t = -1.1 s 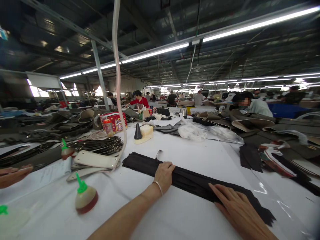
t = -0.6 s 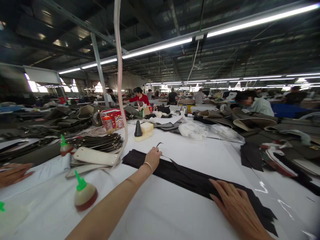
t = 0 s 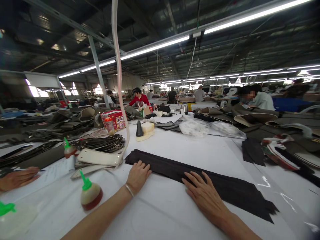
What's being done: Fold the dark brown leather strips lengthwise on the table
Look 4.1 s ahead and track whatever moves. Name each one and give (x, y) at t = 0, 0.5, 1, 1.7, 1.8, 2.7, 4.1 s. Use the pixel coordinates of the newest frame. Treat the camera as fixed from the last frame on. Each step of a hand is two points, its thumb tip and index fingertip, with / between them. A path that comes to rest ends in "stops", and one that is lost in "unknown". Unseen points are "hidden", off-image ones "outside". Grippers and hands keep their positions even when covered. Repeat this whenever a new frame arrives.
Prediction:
dark brown leather strip: (179, 178) (173, 184) (169, 183) (175, 185) (176, 186) (172, 188) (182, 181)
left hand: (150, 171)/(148, 168) (134, 171)/(136, 172) (164, 186)/(167, 180) (132, 173)/(130, 168) (130, 171)/(128, 167) (144, 177)/(145, 171) (143, 162)/(143, 156)
right hand: (190, 189)/(183, 181) (189, 189)/(176, 181) (183, 188)/(170, 183) (197, 195)/(181, 185) (197, 195)/(181, 185) (199, 197)/(190, 191) (211, 177)/(208, 177)

